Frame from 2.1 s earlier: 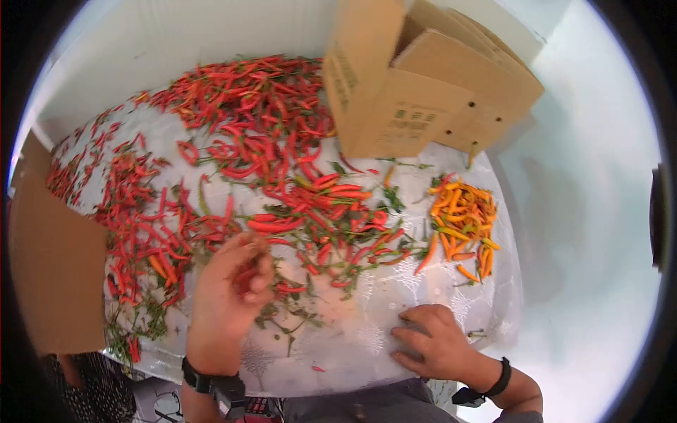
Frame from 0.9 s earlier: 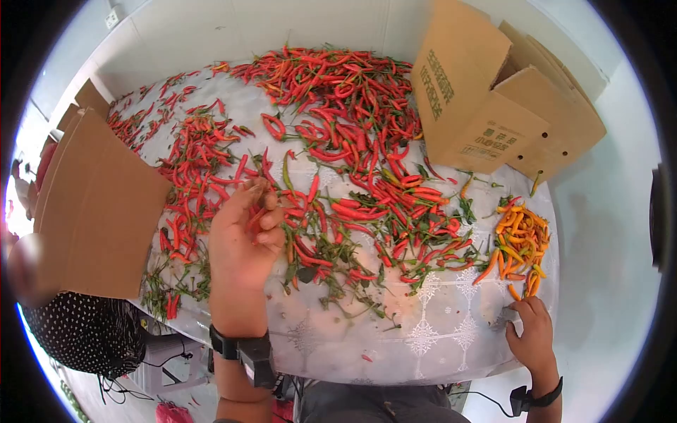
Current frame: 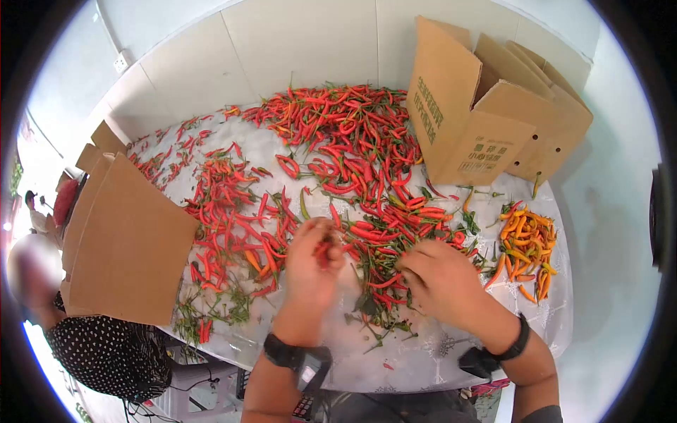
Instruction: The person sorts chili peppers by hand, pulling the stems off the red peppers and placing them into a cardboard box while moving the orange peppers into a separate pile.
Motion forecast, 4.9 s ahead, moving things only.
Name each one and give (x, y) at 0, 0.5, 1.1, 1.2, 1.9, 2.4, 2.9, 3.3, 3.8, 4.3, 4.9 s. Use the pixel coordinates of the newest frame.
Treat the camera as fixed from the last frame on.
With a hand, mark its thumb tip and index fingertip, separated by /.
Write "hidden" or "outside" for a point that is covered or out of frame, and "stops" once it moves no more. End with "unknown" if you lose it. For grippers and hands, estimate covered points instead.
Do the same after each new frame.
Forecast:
small bunch of red chili peppers: (324, 251) (330, 244) (369, 258) (369, 261) hidden hidden hidden hidden hidden hidden hidden
long red-orange chili pepper: hidden (384, 241) (419, 272) (415, 281) (399, 279) (433, 279) (425, 222) (441, 249) (429, 265) (457, 238) hidden
yellow-green chili pepper: hidden hidden hidden hidden hidden hidden hidden (422, 240) (417, 261) (451, 233) hidden
left hand: (321, 225)/(325, 224) (311, 220)/(338, 216) (384, 254)/(388, 247) (390, 259)/(392, 250) (399, 279)/(389, 276) (412, 289)/(408, 290) (400, 272)/(395, 262) (395, 258)/(394, 258) (402, 281)/(396, 278) (421, 308)/(418, 295) (376, 255)/(377, 255)
right hand: (412, 276)/(407, 266) (396, 247)/(396, 232) (430, 258)/(413, 243) (423, 265)/(408, 257) (406, 284)/(409, 276) (438, 283)/(431, 278) (416, 230)/(421, 217) (421, 249)/(415, 246) (404, 270)/(405, 266) (437, 240)/(437, 236) (410, 234)/(412, 227)

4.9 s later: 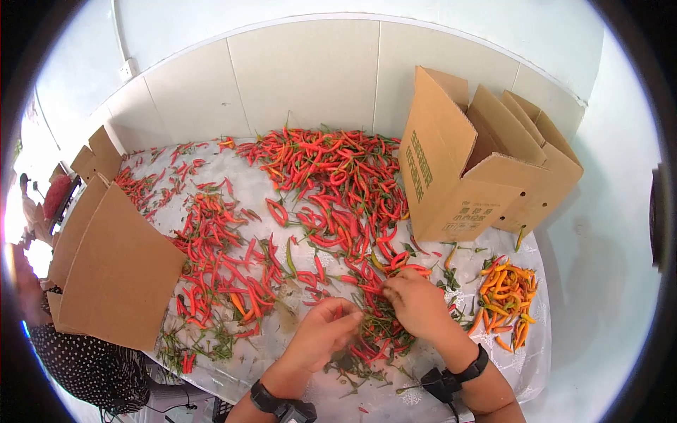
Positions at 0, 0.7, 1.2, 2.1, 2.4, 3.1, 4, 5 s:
slender red chili pepper: hidden (391, 305) (398, 310) (398, 317) (396, 324) (401, 320) hidden hidden
handful of red and orange chili peppers: hidden hidden hidden hidden hidden hidden (441, 299) (426, 314)
left hand: (356, 314)/(357, 314) (375, 323)/(377, 322) (379, 334)/(371, 336) (378, 335)/(375, 329) (378, 337)/(376, 333) (381, 353)/(383, 352) (380, 340)/(382, 333) (366, 316)/(371, 312)
right hand: (390, 293)/(393, 286) (391, 310)/(388, 305) (384, 324)/(377, 322) (392, 321)/(377, 317) (385, 328)/(381, 322) (394, 323)/(386, 331) (437, 307)/(442, 297) (419, 319)/(423, 313)

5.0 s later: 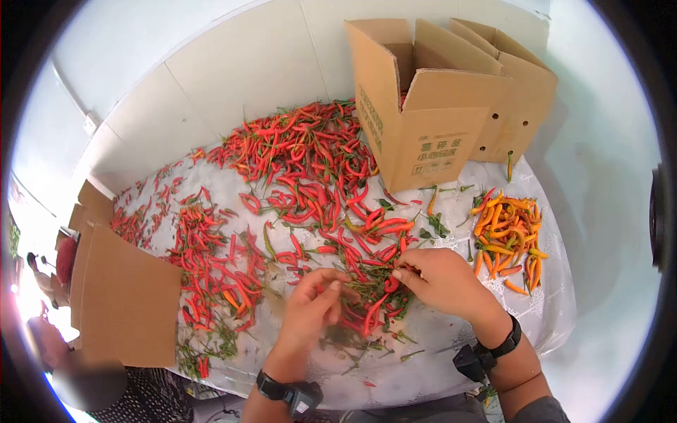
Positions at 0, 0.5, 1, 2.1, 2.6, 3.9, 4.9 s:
handful of red and orange chili peppers: (407, 270) (393, 294) (388, 292) (391, 287) (386, 292) (403, 274) (387, 304)
left hand: (339, 284)/(344, 279) (361, 298)/(356, 286) (359, 307)/(358, 307) (362, 306)/(359, 296) (358, 312)/(357, 291) (329, 285)/(318, 276) (340, 320)/(340, 303)
right hand: (400, 278)/(405, 269) (384, 312)/(389, 292) (365, 314)/(368, 301) (365, 294)/(373, 297) (364, 304)/(376, 297) (383, 294)/(381, 289) (386, 314)/(382, 302)

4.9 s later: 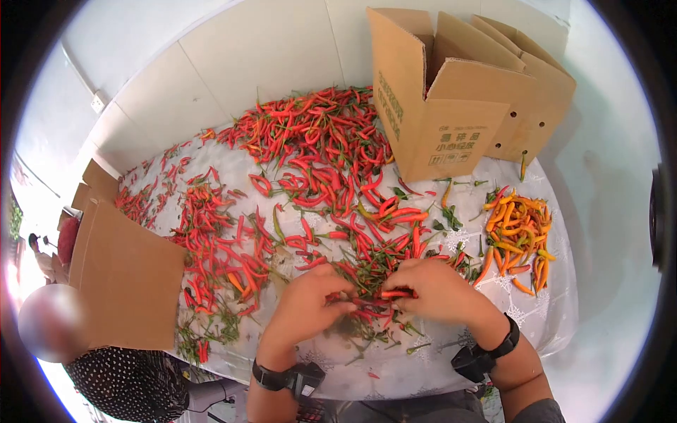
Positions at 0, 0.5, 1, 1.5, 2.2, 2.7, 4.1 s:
handful of red and orange chili peppers: (398, 294) (415, 270) (409, 267) (400, 271) (400, 278) (399, 304) (404, 292)
left hand: (349, 309)/(351, 291) (344, 272)/(350, 273) (346, 271)/(353, 272) (363, 279)/(369, 287) (375, 295)/(378, 306) (364, 305)/(374, 303) (362, 289)/(366, 289)
right hand: (397, 304)/(394, 292) (395, 287)/(397, 283) (391, 267)/(387, 273) (374, 278)/(373, 272) (375, 291)/(379, 286) (382, 272)/(374, 276) (391, 260)/(387, 272)

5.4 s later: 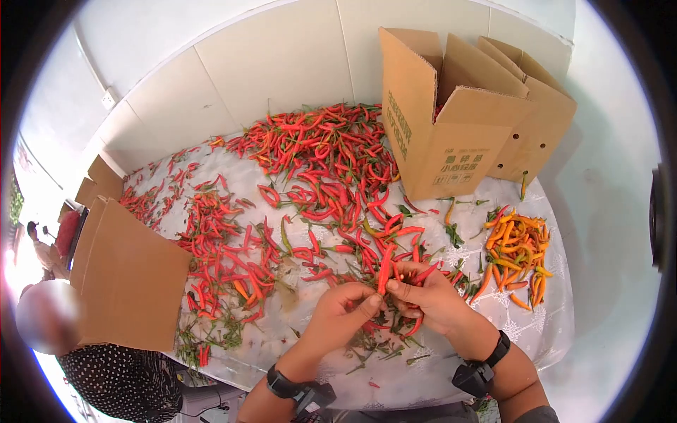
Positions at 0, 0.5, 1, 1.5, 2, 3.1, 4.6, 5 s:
handful of red and orange chili peppers: (417, 284) (410, 287) (460, 241) (421, 237) (411, 300) (545, 216) hidden hidden
left hand: (378, 302)/(381, 301) (381, 306)/(377, 306) (393, 325)/(388, 314) (381, 309)/(372, 286) (369, 289)/(364, 284) (382, 321)/(385, 315) (378, 290)/(383, 285) (388, 307)/(386, 305)
right hand: (391, 282)/(386, 279) (377, 295)/(384, 294) (434, 233)/(435, 245) (412, 240)/(416, 229) (395, 285)/(397, 271) (536, 180)/(521, 198) (408, 287)/(405, 277) (391, 300)/(394, 288)

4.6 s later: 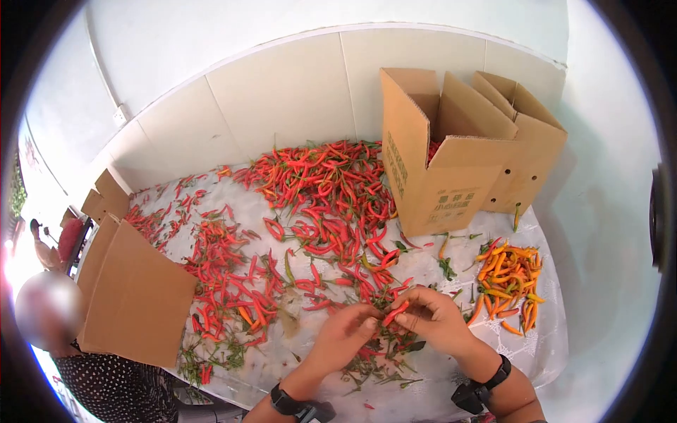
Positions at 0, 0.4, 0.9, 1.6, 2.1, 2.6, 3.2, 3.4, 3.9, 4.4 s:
red chili pepper: (397, 312) (400, 316) (409, 304) (419, 307) (405, 327) hidden hidden hidden hidden hidden
small red chili pepper: hidden hidden hidden (395, 302) (391, 322) (395, 321) hidden hidden hidden hidden
dark red chili pepper: hidden hidden hidden hidden hidden hidden (419, 289) (412, 304) (394, 323) (396, 322)
left hand: (373, 319)/(378, 315) (383, 334)/(380, 333) (378, 350)/(380, 345) (375, 329)/(371, 317) (379, 336)/(377, 333) (384, 353)/(378, 346) (380, 338)/(376, 332) (376, 334)/(374, 330) (383, 339)/(379, 337) (376, 343)/(372, 336)
right hand: (400, 317)/(398, 308) (384, 329)/(388, 317) (406, 302)/(405, 302) (395, 309)/(399, 304) (382, 329)/(386, 322) (398, 309)/(395, 315) (433, 311)/(427, 302) (423, 310)/(422, 296) (383, 334)/(384, 326) (382, 328)/(381, 326)

